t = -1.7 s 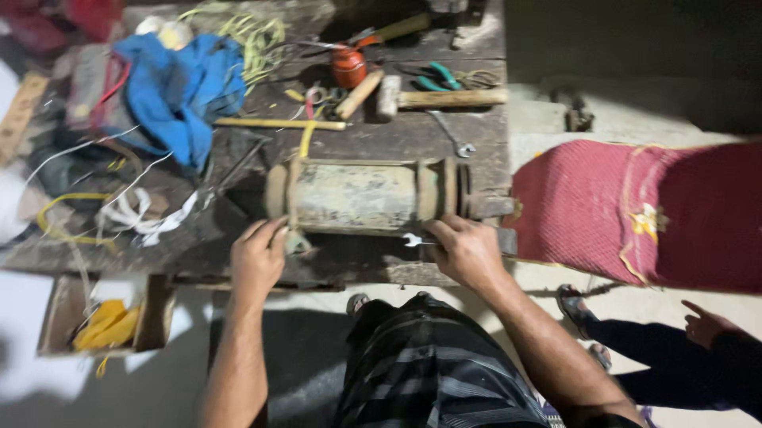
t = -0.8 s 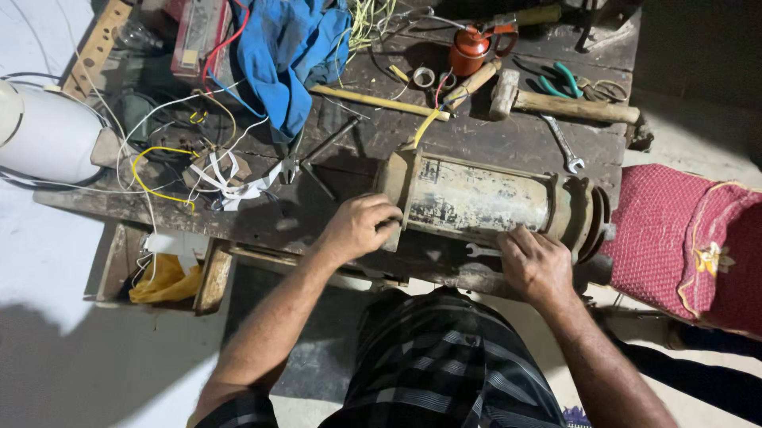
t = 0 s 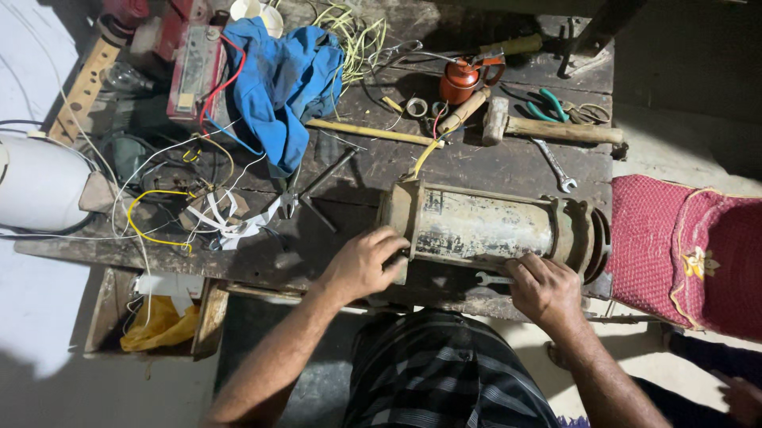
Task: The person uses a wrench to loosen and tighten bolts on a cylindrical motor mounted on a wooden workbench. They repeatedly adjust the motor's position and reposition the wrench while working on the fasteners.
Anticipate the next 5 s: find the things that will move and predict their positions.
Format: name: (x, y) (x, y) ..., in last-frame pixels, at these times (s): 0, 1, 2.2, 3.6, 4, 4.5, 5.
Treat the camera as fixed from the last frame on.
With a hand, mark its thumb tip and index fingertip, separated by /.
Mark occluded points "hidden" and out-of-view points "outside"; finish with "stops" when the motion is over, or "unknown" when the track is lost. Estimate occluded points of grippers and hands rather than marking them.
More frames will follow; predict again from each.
small silver open-ended wrench: (498, 281) (493, 282) (494, 280) (482, 286) (454, 304) (513, 304) (453, 339)
left hand: (402, 261)/(403, 245) (397, 262)/(397, 256) (400, 259)/(399, 246) (320, 218)/(314, 204) (319, 198)/(316, 185) (346, 234)/(338, 222) (438, 349)/(453, 319)
right hand: (519, 276)/(512, 264) (513, 279)/(506, 267) (516, 282)/(509, 265) (480, 296)/(475, 292) (452, 307)/(448, 296) (517, 309)/(514, 299) (459, 352)/(459, 336)

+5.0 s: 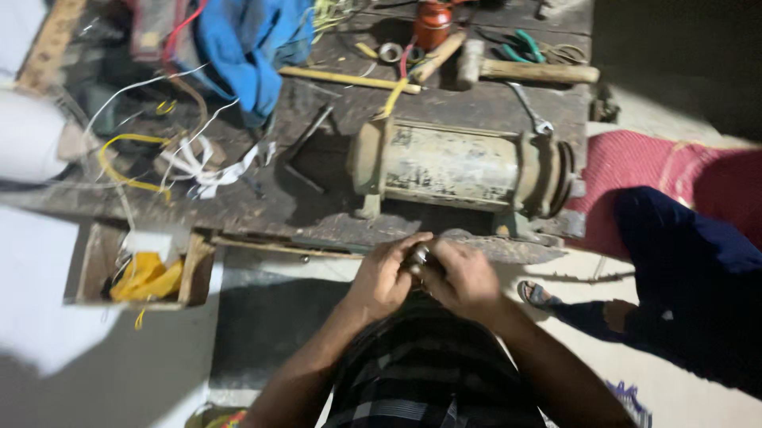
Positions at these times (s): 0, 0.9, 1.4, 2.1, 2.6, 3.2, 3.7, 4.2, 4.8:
small silver open-ended wrench: (419, 257) (405, 240) (371, 240) (485, 258) (387, 194) (353, 181) (365, 166) (379, 210) (371, 200)
dark olive-handled pliers: hidden (273, 134) (316, 231) (532, 265) (567, 223) (549, 229) (548, 225) (563, 161) (561, 229)
left hand: (406, 270)/(420, 239) (276, 146)/(259, 129) (319, 249)/(322, 224) (494, 267)/(498, 238) (390, 202)/(402, 195) (350, 175)/(354, 174) (372, 161)/(367, 162) (389, 202)/(384, 195) (386, 190)/(383, 177)
right hand: (425, 268)/(424, 251) (381, 229)/(392, 220) (369, 257)/(390, 206) (551, 291)/(599, 265) (565, 246)/(621, 226) (547, 241)/(575, 224) (555, 242)/(582, 212) (577, 140)/(586, 104) (551, 251)/(578, 229)

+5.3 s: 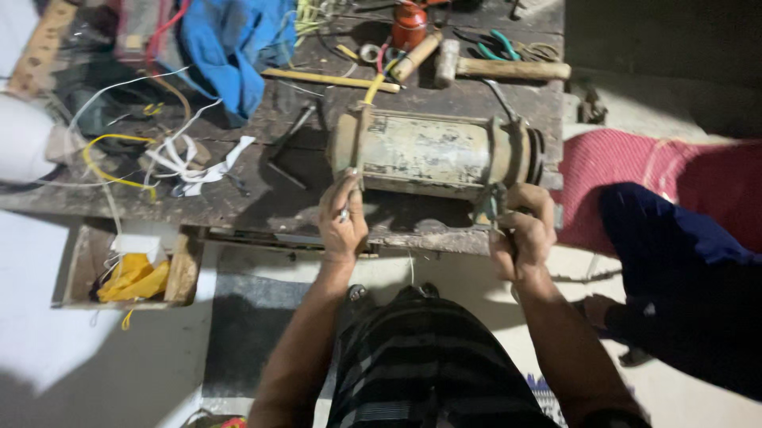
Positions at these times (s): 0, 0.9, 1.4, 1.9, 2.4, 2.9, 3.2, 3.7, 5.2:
small silver open-ended wrench: (346, 208) (310, 206) (334, 168) (344, 151) (306, 198) (342, 176) (347, 176) (345, 168) (354, 193)
dark olive-handled pliers: (500, 216) (500, 231) (502, 231) (503, 231) (503, 228) (506, 230) (505, 225) (507, 223) (511, 237)
left hand: (357, 190)/(356, 175) (311, 200)/(322, 200) (338, 153)/(330, 166) (353, 146)/(350, 156) (310, 187)/(324, 189) (346, 181)/(339, 176) (338, 172)/(336, 167) (345, 162)/(342, 150) (351, 202)/(348, 197)
right hand: (495, 228)/(504, 213) (495, 256)/(505, 240) (492, 251)/(502, 239) (493, 256)/(501, 241) (491, 253)/(502, 238) (494, 262)/(503, 241) (491, 259)/(502, 238) stops

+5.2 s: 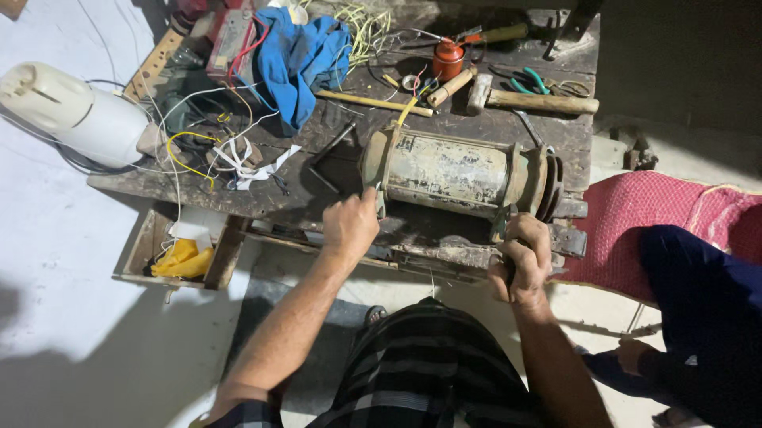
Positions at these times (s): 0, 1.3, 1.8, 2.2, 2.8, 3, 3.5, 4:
small silver open-ended wrench: (374, 195) (375, 175) (372, 196) (368, 195) (369, 183) (369, 178) (375, 179) (374, 197)
left hand: (370, 202)/(368, 198) (367, 174)/(375, 157) (366, 211)/(369, 192) (367, 208)/(361, 197) (366, 187)/(359, 195) (370, 173)/(358, 174) (366, 184)/(363, 187) (371, 209)/(368, 203)
right hand: (489, 254)/(504, 240) (488, 263)/(502, 241) (487, 276)/(502, 244) (480, 265)/(500, 242) (493, 253)/(501, 241) (489, 261)/(501, 241) stops

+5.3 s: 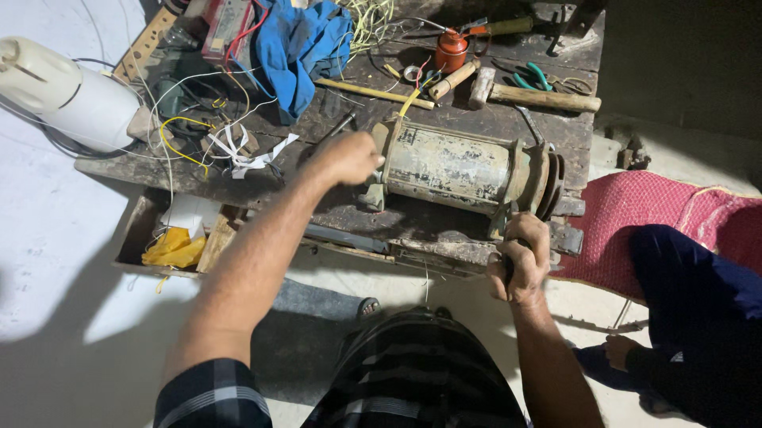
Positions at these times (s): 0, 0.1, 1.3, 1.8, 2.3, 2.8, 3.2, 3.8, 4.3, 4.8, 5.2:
small silver open-ended wrench: (374, 171) (375, 172) (373, 186) (372, 183) (366, 182) (361, 184) (355, 190) (308, 182) (332, 166) (404, 154) (464, 251)
dark olive-handled pliers: (510, 235) (509, 235) (514, 230) (573, 254) (555, 275) (576, 263) (534, 244) (338, 232) (319, 213) (298, 180) (317, 165)
left hand: (381, 160)/(367, 164) (381, 162)/(366, 166) (367, 204)/(374, 188) (371, 196)/(371, 179) (367, 195)/(365, 178) (361, 201)/(359, 185) (351, 199)/(348, 188) (328, 225)/(322, 198) (334, 205)/(335, 185) (314, 173)/(304, 162) (337, 161)/(323, 149)
right hand: (494, 256)/(504, 242) (494, 256)/(503, 242) (503, 252)/(520, 241) (587, 274)/(622, 263) (550, 295)/(558, 282) (572, 287)/(612, 264) (540, 269)/(563, 247) (342, 244)/(334, 227) (356, 186)/(345, 160) (408, 162)/(410, 156) (465, 246)/(456, 244)

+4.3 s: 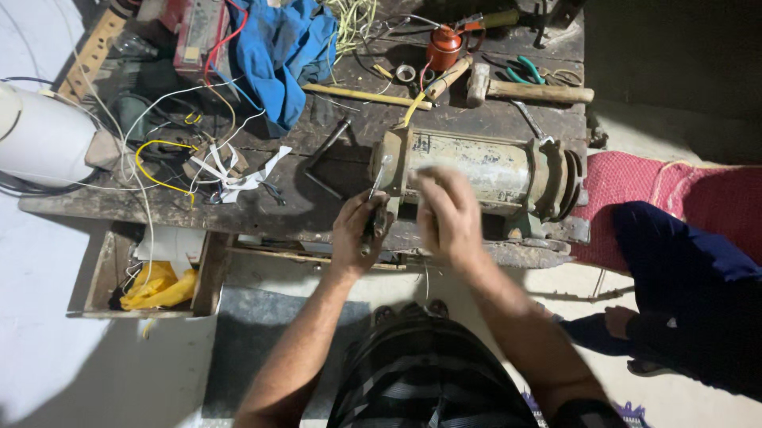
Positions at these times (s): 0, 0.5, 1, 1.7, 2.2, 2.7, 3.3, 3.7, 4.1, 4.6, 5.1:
small silver open-ended wrench: (379, 178) (458, 160) (518, 250) (514, 265) (520, 270) (527, 266) (553, 218) (539, 215) (544, 211) (547, 195) (553, 178)
dark olive-handled pliers: (370, 229) (347, 197) (363, 179) (377, 134) (387, 130) (397, 152) (399, 165) (401, 166) (397, 170) (398, 176) (409, 178)
left hand: (385, 220)/(384, 199) (366, 189)/(350, 177) (385, 173)/(366, 162) (390, 139)/(374, 116) (403, 140)/(400, 114) (418, 167)/(377, 108) (409, 175)/(399, 130) (411, 176)/(400, 131) (410, 179)/(400, 134) (411, 182)/(401, 139) (424, 183)/(420, 139)
right hand: (418, 199)/(406, 173) (463, 168)/(465, 162) (519, 245)/(506, 244) (527, 263)/(514, 263) (532, 266)/(518, 268) (540, 263)/(526, 264) (557, 227)/(555, 224) (537, 225)/(537, 219) (541, 214)/(540, 209) (560, 197)/(568, 186) (567, 182)/(556, 170)

